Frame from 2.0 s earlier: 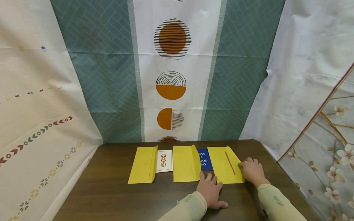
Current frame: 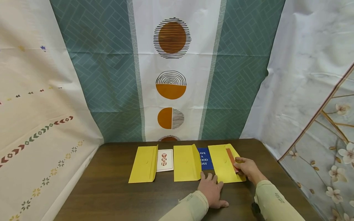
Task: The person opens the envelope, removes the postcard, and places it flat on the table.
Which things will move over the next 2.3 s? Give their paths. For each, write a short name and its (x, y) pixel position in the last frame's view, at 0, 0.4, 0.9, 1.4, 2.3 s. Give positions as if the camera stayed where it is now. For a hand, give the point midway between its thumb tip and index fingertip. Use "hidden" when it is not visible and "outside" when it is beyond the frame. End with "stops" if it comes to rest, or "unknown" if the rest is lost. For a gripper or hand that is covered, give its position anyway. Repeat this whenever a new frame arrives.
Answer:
orange postcard: (232, 160) (233, 161) (236, 161) (240, 161) (251, 162)
right hand: (234, 162) (235, 163) (240, 162) (251, 161) (265, 160)

